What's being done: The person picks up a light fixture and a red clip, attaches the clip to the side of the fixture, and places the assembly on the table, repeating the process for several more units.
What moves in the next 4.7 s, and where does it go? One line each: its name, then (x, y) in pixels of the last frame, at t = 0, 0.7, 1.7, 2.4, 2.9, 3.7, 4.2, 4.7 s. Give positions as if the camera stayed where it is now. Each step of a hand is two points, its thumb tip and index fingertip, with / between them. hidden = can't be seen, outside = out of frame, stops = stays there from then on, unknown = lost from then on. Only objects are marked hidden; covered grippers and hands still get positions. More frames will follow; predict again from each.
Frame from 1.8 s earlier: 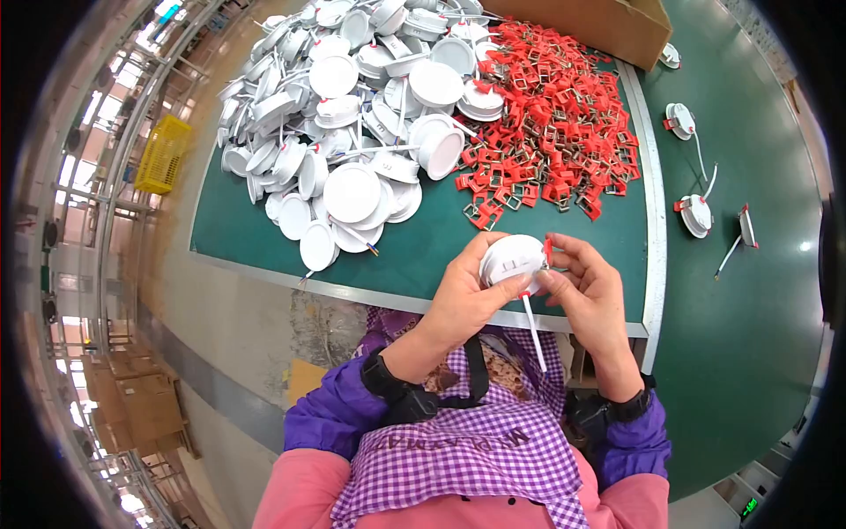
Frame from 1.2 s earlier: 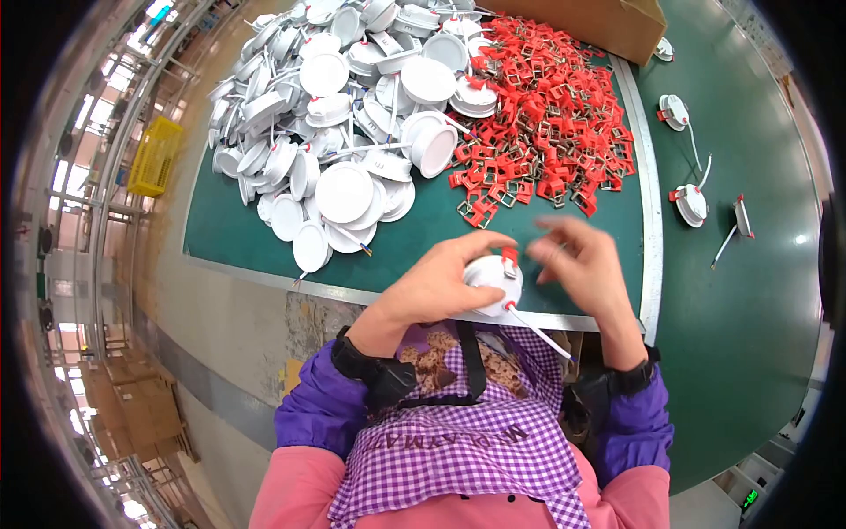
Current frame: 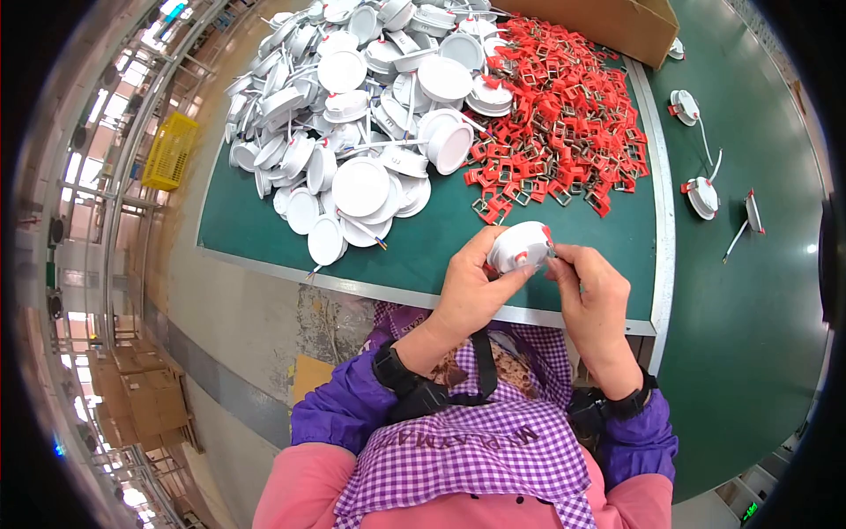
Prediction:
white round light fixture: (520, 249) (525, 253) (709, 222) (698, 199) stops
white round light fixture: (449, 145) (449, 145) (452, 136) (492, 223) (516, 243) (520, 247) (512, 263) (489, 247)
red spring clip: (490, 270) (492, 269) (694, 228) (683, 207) stops
red spring clip: hidden hidden hidden (552, 199) (558, 229) (557, 241) (552, 252) (530, 238)
left hand: (532, 267)/(527, 235) (536, 276)/(532, 251) (467, 159)/(434, 131) (491, 224)/(477, 203) (526, 257)/(509, 208) (529, 267)/(531, 233) (524, 284)/(523, 253) (508, 262)/(505, 234)
right hand: (554, 260)/(558, 251) (564, 261)/(568, 246) (724, 226)/(737, 220) (557, 209)/(566, 201) (565, 237)/(575, 233) (556, 262)/(563, 253) (546, 274)/(556, 241) (578, 221)/(593, 200)

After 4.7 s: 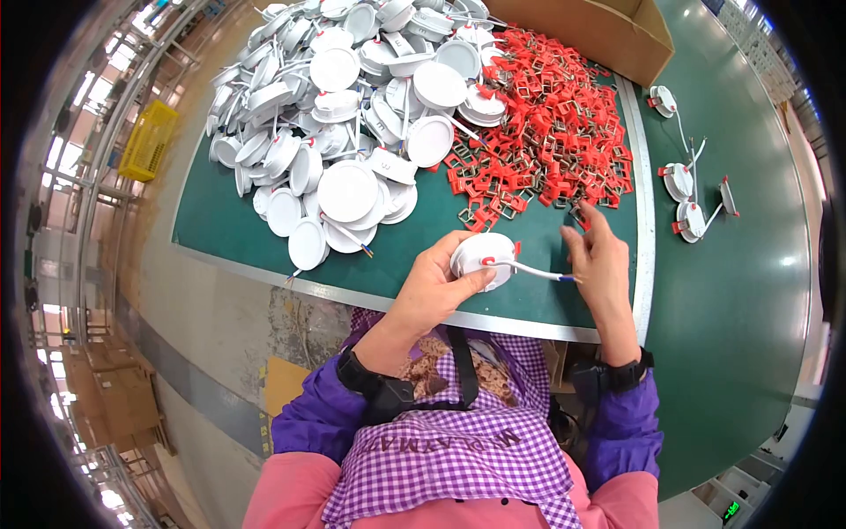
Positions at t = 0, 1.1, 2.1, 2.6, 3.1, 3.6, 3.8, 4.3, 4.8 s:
white round light fixture: (484, 261) (465, 272) (472, 273) (513, 286) (689, 249) (693, 241) stops
white round light fixture: (430, 140) (430, 140) (430, 140) (430, 140) (437, 130) (477, 182) (479, 186) (503, 274) (509, 259)
red spring clip: (517, 250) hidden hidden hidden (676, 246) hidden hidden hidden hidden
red spring clip: (582, 220) (560, 234) (521, 254) (560, 267) (662, 267) (728, 267) hidden hidden hidden
red spring clip: hidden hidden hidden hidden hidden hidden (550, 177) (553, 229) (541, 226)
left hand: (495, 273)/(492, 245) (493, 285)/(493, 248) (509, 291)/(509, 260) (538, 313)/(546, 280) (445, 149)/(416, 106) (465, 188)/(456, 155) (464, 189)/(452, 164) (492, 254)/(493, 241) (498, 264)/(493, 221)
right hand: (563, 233)/(578, 213) (564, 248)/(572, 248) (536, 280)/(546, 252) (563, 292)/(568, 255) (716, 252)/(727, 241) (550, 196)/(554, 178) (546, 201)/(551, 194) (556, 250)/(572, 247) (551, 242)/(563, 240)

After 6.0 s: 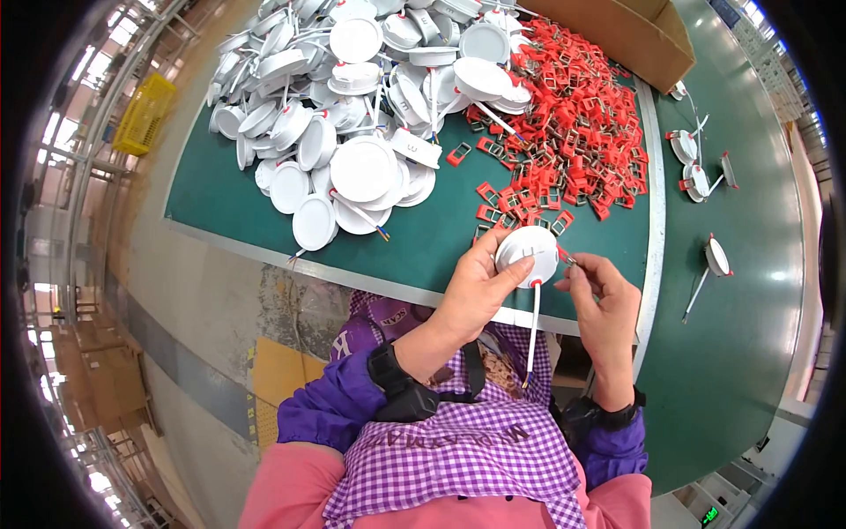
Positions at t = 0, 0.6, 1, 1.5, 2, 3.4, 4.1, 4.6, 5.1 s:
white round light fixture: (527, 255) (537, 262) (539, 272) (523, 275) (514, 293) (533, 273) (540, 258) (548, 254) (554, 259)
red spring clip: (564, 255) (571, 260) (576, 267) (560, 266) (539, 287) (501, 250) (505, 265) (516, 266) (522, 271)
red spring clip: hidden (563, 222) (563, 222) (563, 222) (562, 223) hidden (569, 254) stops
left hand: (530, 259)/(529, 235) (539, 275)/(537, 247) (543, 283)/(542, 252) (528, 288)/(528, 258) (526, 316)/(526, 279) (547, 275)/(531, 236) (537, 272)/(523, 250) (541, 276)/(534, 242) (540, 279)/(539, 249)
right hand: (575, 271)/(575, 262) (565, 276)/(568, 274) (562, 284)/(575, 253) (549, 280)/(561, 248) (562, 243)/(566, 228) (582, 263)/(580, 254) (574, 271)/(575, 261) (569, 279)/(572, 267) (567, 281)/(569, 270)

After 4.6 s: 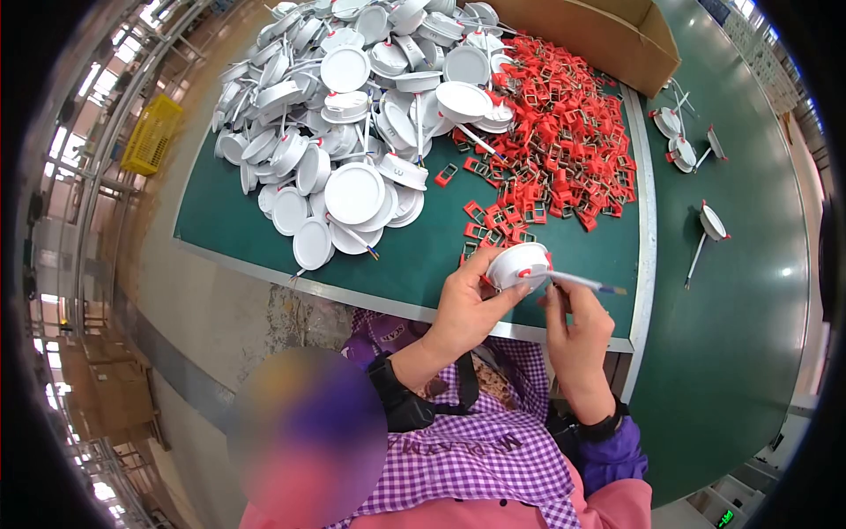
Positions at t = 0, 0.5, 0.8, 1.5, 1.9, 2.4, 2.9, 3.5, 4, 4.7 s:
white round light fixture: (520, 267) (524, 275) (512, 282) (599, 258) (677, 268) (655, 270) stops
white round light fixture: (354, 193) (354, 193) (354, 193) (354, 193) (357, 195) (350, 214) (433, 245) (503, 283) (508, 286) (513, 318)
white round light fixture: (403, 172) (403, 172) (403, 172) (403, 172) (403, 172) (414, 175) (436, 183) stops
red spring clip: (485, 280) (490, 286) (482, 292) (568, 259) (663, 272) (650, 265) stops
red spring clip: hidden hidden hidden hidden hidden (515, 242) (581, 223) (528, 267) (530, 273) (544, 302)
left hand: (524, 289)/(517, 256) (524, 292)/(521, 262) (524, 302)/(522, 277) (527, 304)/(523, 241) (385, 214)/(375, 167) (382, 227)/(360, 170) (446, 257)/(456, 217) (520, 301)/(512, 277) (517, 301)/(511, 275) (521, 340)/(519, 312)
right hand: (552, 290)/(555, 278) (550, 292)/(552, 281) (553, 297)/(560, 277) (639, 261)/(638, 243) (683, 258)/(686, 244) (534, 247)/(536, 234) (579, 235)/(582, 234) (540, 289)/(543, 277) (538, 302)/(537, 285) (542, 326)/(557, 282)

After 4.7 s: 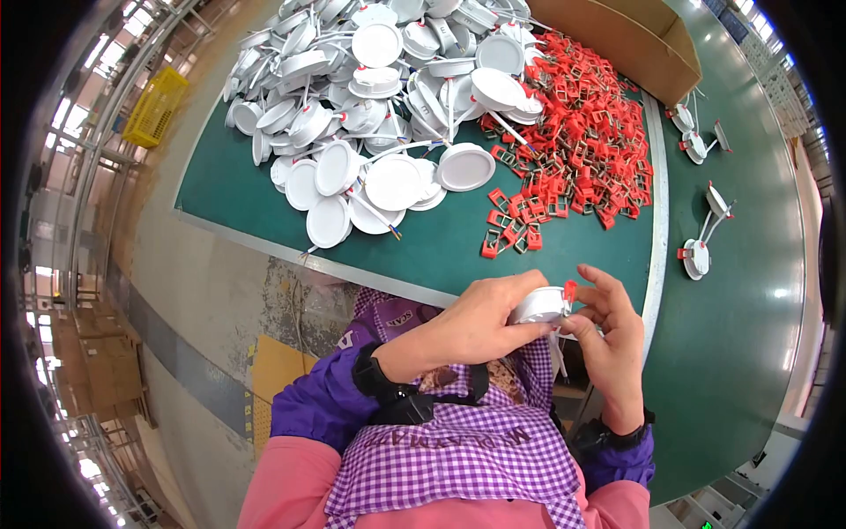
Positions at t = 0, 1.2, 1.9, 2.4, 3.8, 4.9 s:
white round light fixture: (541, 305) (478, 261) (513, 260) (520, 255) (686, 264) (693, 265)
white round light fixture: (465, 167) (465, 167) (465, 167) (465, 167) (476, 169) (503, 236)
red spring clip: (570, 292) hidden (481, 269) (492, 267) (672, 252) (684, 247)
red spring clip: hidden hidden hidden hidden (540, 250) (565, 252)
left hand: (547, 328)/(544, 301) (461, 242)/(466, 219) (515, 273)/(502, 253) (526, 272)/(518, 246) (481, 187)/(478, 145) (513, 259)/(465, 174)
right hand: (566, 316)/(583, 273) (548, 258)/(560, 245) (561, 259)/(566, 253) (547, 272)/(556, 269) (702, 271)/(700, 268) (570, 265)/(578, 264)

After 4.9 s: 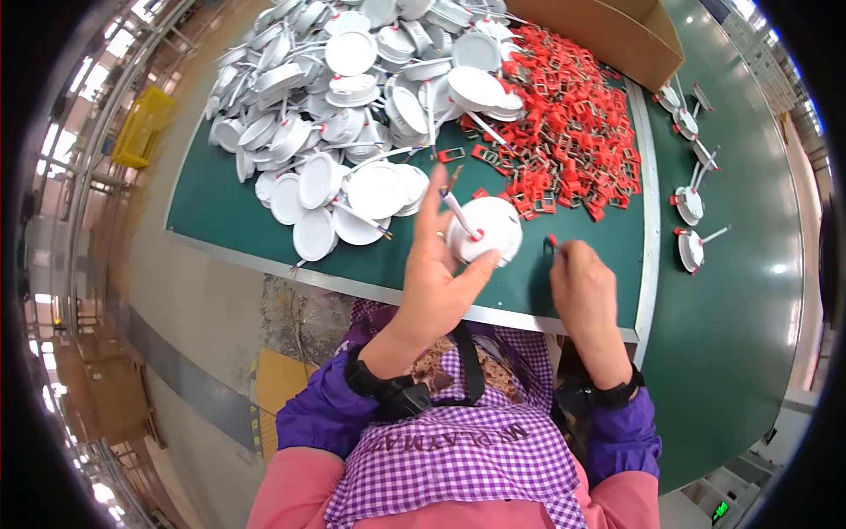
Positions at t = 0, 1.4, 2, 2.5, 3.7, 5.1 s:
white round light fixture: (485, 231) (516, 277) (472, 284) (464, 268) (508, 265) (662, 239)
red spring clip: (553, 243) (550, 265) (507, 274) hidden hidden (636, 237)
red spring clip: hidden hidden hidden (536, 225) (539, 257) (688, 237)
left hand: (496, 254)/(439, 171) (526, 294)/(530, 255) (486, 305)/(489, 268) (459, 274)/(463, 243) (525, 279)/(517, 256) (470, 251)/(481, 188)
right hand: (560, 257)/(568, 255) (545, 288)/(558, 254) (521, 276)/(520, 247) (543, 237)/(547, 231) (551, 279)/(556, 265) (683, 247)/(684, 233)

